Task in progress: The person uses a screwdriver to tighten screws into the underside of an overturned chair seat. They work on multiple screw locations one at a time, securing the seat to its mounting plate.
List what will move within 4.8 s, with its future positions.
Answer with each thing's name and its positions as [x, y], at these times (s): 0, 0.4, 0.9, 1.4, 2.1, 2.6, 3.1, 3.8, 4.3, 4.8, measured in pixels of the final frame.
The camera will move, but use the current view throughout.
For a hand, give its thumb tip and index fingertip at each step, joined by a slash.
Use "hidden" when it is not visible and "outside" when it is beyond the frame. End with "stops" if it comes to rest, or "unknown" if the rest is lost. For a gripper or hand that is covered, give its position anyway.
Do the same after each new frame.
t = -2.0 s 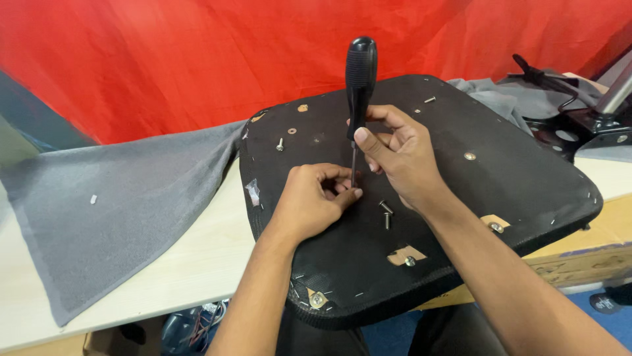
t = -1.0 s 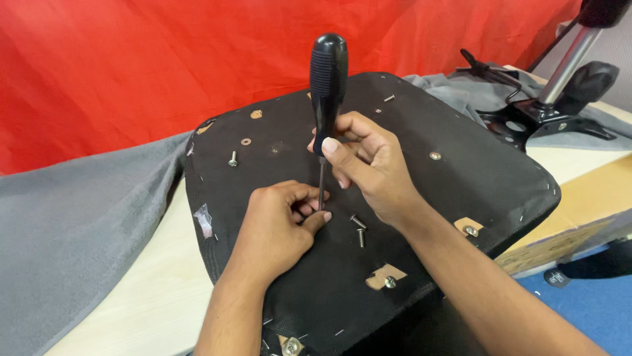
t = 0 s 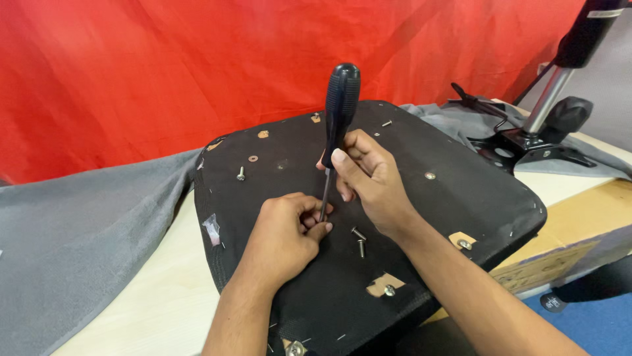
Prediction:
black-handled screwdriver: [338, 131] [337, 138] [340, 142] [347, 143] [341, 128] [338, 132] [351, 142] [355, 138] [358, 139] [351, 138]
left hand: [329, 229]/[329, 213] [332, 236]/[331, 220] [332, 248]/[330, 228] [327, 242]/[328, 220] [326, 221]/[323, 213] [329, 225]/[322, 216] [335, 231]/[325, 226] [336, 231]/[329, 216] stops
right hand: [338, 154]/[331, 153] [338, 162]/[334, 160] [339, 165]/[335, 169] [345, 156]/[343, 164] [341, 145]/[328, 150] [327, 156]/[324, 159] [335, 169]/[334, 165] [343, 168]/[383, 106] [348, 165]/[379, 108] [342, 163]/[344, 129]

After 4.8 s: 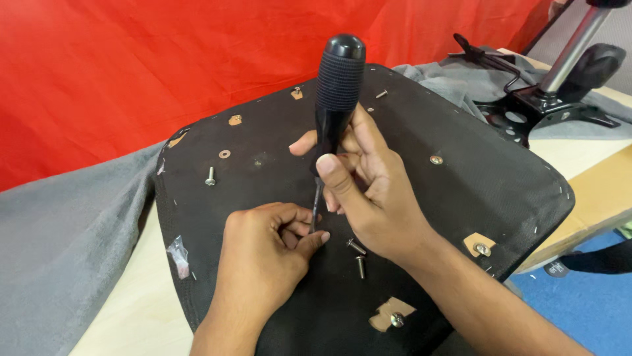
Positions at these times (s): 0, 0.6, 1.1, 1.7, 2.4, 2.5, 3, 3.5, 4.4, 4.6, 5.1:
black-handled screwdriver: [332, 122] [318, 123] [323, 121] [310, 127] [311, 118] [311, 118] [312, 126] [312, 127] [325, 124] [326, 123] [324, 118]
left hand: [327, 237]/[315, 216] [305, 211]/[314, 219] [315, 237]/[321, 216] [317, 230]/[309, 225] [319, 217]/[326, 209] [320, 221]/[327, 210] [317, 225]/[321, 209] [324, 233]/[318, 227] [322, 234]/[312, 215] [321, 236]/[315, 218] [324, 236]/[318, 219]
right hand: [323, 159]/[323, 108] [306, 173]/[320, 93] [315, 159]/[310, 112] [296, 189]/[297, 152] [324, 167]/[304, 149] [321, 167]/[304, 151] [310, 178]/[310, 155] [302, 186]/[302, 157] [308, 182]/[314, 146] [309, 179]/[314, 148] [318, 163]/[315, 146]

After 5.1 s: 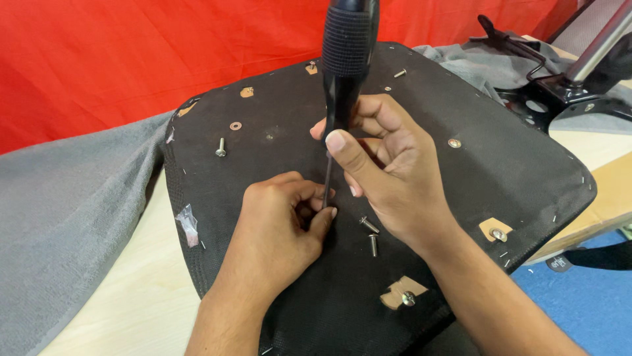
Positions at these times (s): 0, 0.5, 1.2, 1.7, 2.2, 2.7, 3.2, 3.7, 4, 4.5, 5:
black-handled screwdriver: [344, 87] [356, 88] [347, 88] [350, 88] [344, 91] [353, 90] [353, 83] [358, 87] [352, 88] [334, 87] [356, 92]
left hand: [333, 215]/[328, 197] [331, 213]/[327, 202] [334, 216]/[327, 202] [333, 214]/[323, 207] [337, 211]/[329, 202] [343, 208]/[331, 192] [337, 206]/[336, 185] [327, 203]/[334, 186] [335, 203]/[330, 190] [328, 206]/[336, 191] [341, 210]/[338, 195]
right hand: [334, 135]/[332, 118] [337, 135]/[340, 108] [330, 142]/[336, 106] [336, 139]/[328, 110] [332, 145]/[337, 117] [333, 148]/[345, 116] [347, 136]/[345, 110] [344, 137]/[330, 108] [336, 141]/[334, 117] [345, 135]/[337, 96] [332, 145]/[334, 111]

